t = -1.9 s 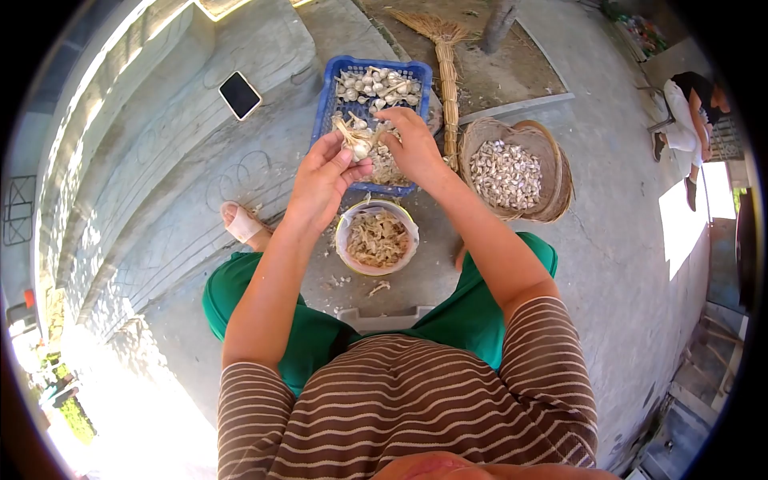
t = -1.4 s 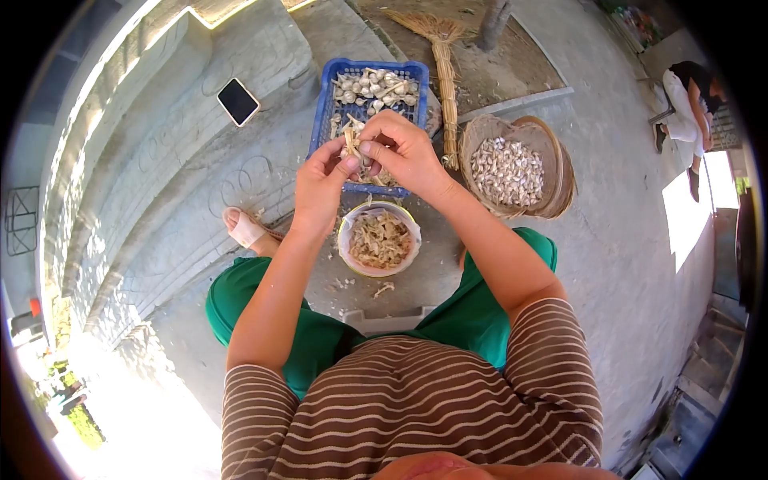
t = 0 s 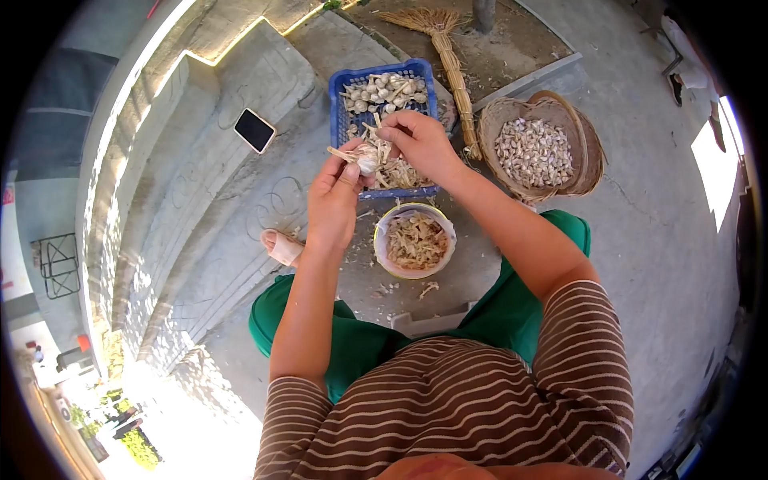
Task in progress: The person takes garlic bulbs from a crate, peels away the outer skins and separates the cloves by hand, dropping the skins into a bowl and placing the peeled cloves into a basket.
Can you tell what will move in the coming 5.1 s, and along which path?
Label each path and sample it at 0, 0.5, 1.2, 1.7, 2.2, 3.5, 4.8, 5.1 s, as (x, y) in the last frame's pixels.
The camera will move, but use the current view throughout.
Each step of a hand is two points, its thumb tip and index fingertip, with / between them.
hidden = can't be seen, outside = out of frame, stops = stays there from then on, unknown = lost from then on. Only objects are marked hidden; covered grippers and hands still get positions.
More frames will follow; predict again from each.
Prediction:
left hand: (357, 164)/(360, 141) (368, 172)/(361, 145) (359, 168)/(351, 141) (378, 179)/(366, 144) (369, 180)/(361, 148) (343, 166)/(350, 143) (354, 165)/(354, 142) (350, 163)/(344, 141)
right hand: (382, 134)/(382, 132) (371, 163)/(370, 155) (376, 153)/(368, 145) (377, 159)/(373, 143) (379, 160)/(372, 151) (387, 146)/(376, 143) (380, 146)/(375, 158) (385, 134)/(384, 126)

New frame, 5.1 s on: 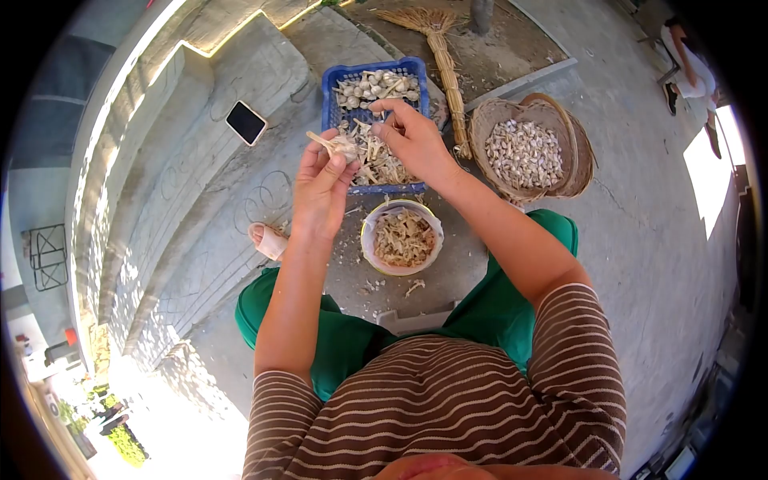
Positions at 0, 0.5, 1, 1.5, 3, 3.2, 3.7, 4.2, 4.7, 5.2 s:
garlic bulb with dry stem: (343, 149) (355, 157) (360, 157) (359, 160) (354, 150) (351, 150) (349, 156) (355, 167) (361, 150) (359, 149)
left hand: (340, 155)/(335, 133) (365, 170)/(354, 141) (366, 172)/(359, 146) (368, 172)/(357, 145) (346, 157)/(346, 138) (342, 155)/(345, 137) (340, 152)/(346, 139) (347, 159)/(356, 142) (363, 155)/(359, 138) (354, 157)/(351, 142)
right hand: (376, 127)/(376, 120) (363, 160)/(368, 159) (368, 159)/(371, 152) (369, 147)/(368, 152) (377, 136)/(366, 152) (379, 134)/(370, 147) (365, 153)/(364, 153) (399, 132)/(394, 135) (427, 125)/(423, 128) (375, 139)/(371, 151)

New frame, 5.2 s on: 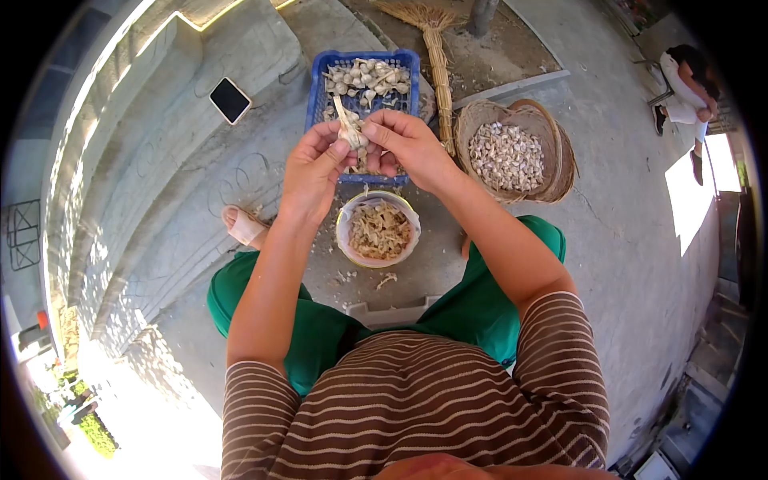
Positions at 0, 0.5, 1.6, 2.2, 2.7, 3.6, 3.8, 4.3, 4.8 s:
garlic bulb with dry stem: (352, 133) (344, 132) (358, 144) (358, 143) (342, 151) (337, 151) (339, 152) (351, 146) (355, 146)
left hand: (345, 142)/(343, 126) (336, 136)/(339, 124) (357, 152)/(355, 132) (352, 150)/(353, 132) (340, 135)/(344, 133) (340, 137)/(347, 142) (345, 139)/(352, 142) (363, 149)/(366, 127) (364, 147)/(367, 142)
right hand: (369, 125)/(364, 137) (370, 128)/(356, 129) (368, 138)/(369, 141) (377, 137)/(376, 138) (374, 132)/(366, 137) (380, 125)/(381, 129) (373, 128)/(382, 118) (392, 109)/(383, 108) (375, 127)/(377, 124)

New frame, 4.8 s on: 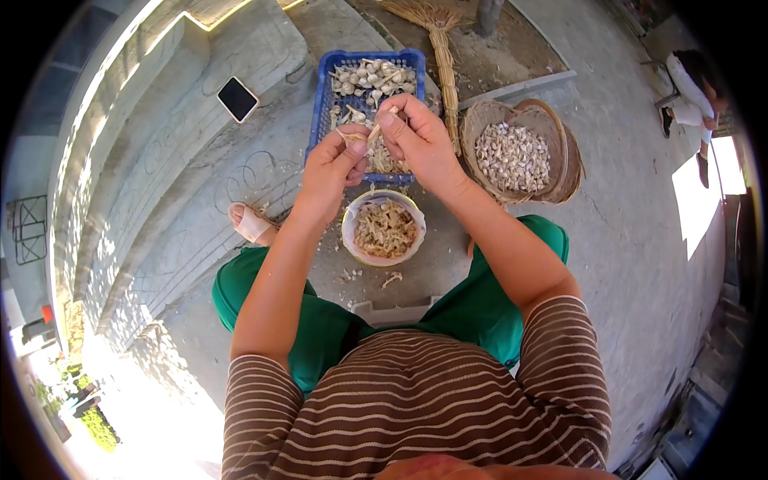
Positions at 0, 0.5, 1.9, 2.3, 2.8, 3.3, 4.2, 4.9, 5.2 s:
garlic bulb with dry stem: (358, 143) (362, 140) (360, 145) (376, 161) hidden hidden hidden hidden hidden
left hand: (366, 144)/(370, 139) (345, 135)/(361, 132) (347, 135)/(366, 139) (369, 151)/(384, 155) (363, 177)/(360, 190) (348, 131)/(351, 119) (259, 100)/(264, 92) (353, 111)/(347, 104) (351, 109)/(345, 102)
right hand: (377, 124)/(379, 121) (362, 145)/(375, 143) (393, 117)/(376, 127) (379, 151)/(367, 145) (447, 146)/(447, 141) (460, 136)/(459, 128) (345, 124)/(351, 117) (352, 96)/(347, 105) (359, 98)/(359, 100)

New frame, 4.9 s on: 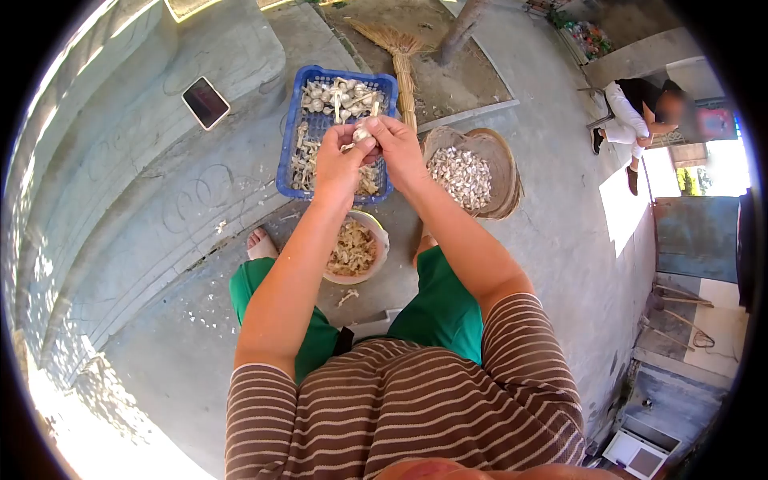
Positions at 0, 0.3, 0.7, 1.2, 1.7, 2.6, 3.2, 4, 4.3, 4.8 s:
small white garlic bulb with stem: (362, 134) (369, 126) (400, 119) (377, 121) (376, 123) (373, 121) (385, 122) (369, 114) (373, 112) (385, 117)
left hand: (370, 137)/(360, 128) (370, 135)/(362, 126) (393, 122)/(397, 113) (363, 115)/(371, 115) (377, 130)/(375, 118) (365, 117)/(370, 112) (379, 111)/(376, 116) (353, 100)/(365, 105) (378, 115)/(379, 106) (374, 122)/(382, 124)
right hand: (370, 121)/(361, 129) (381, 126)/(378, 127) (414, 119)/(416, 123) (388, 113)/(386, 115) (386, 118)/(385, 118) (382, 121)/(376, 119) (378, 132)/(385, 117) (386, 120)/(384, 120) (387, 118)/(386, 114) (390, 115)/(390, 114)

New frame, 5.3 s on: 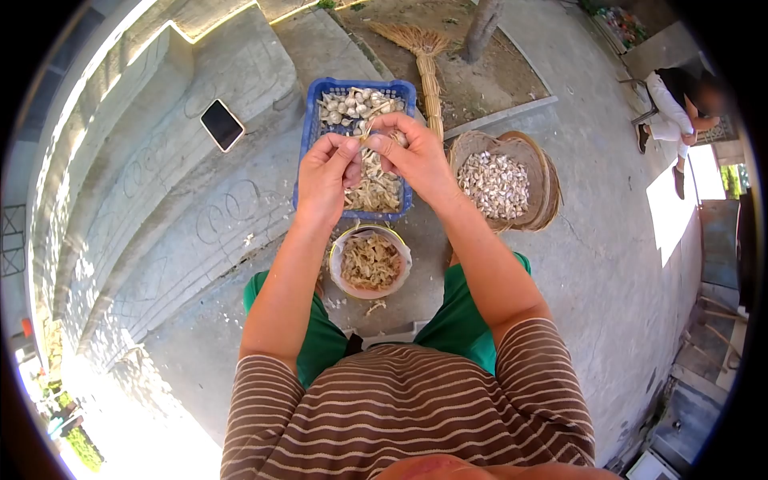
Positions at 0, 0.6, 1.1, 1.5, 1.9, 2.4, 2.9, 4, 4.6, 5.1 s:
small white garlic bulb with stem: (364, 140) (371, 143) (380, 137) (386, 145) (392, 154) (353, 140) (357, 135) (366, 147) (371, 147) (375, 151)
left hand: (351, 139)/(355, 147) (348, 138)/(357, 146) (361, 142)/(358, 159) (358, 152)/(365, 143) (380, 149)/(390, 151) (346, 139)/(349, 136) (353, 139)/(361, 123) (362, 140)/(363, 146) (357, 137)/(365, 145) (366, 146)/(374, 153)
right hand: (371, 139)/(374, 136) (382, 132)/(374, 134) (383, 144)/(384, 139) (494, 137)/(497, 135) (398, 124)/(366, 130) (352, 148)/(362, 145) (365, 139)/(363, 138) (371, 145)/(368, 144) (378, 144)/(377, 143) (371, 153)/(381, 153)

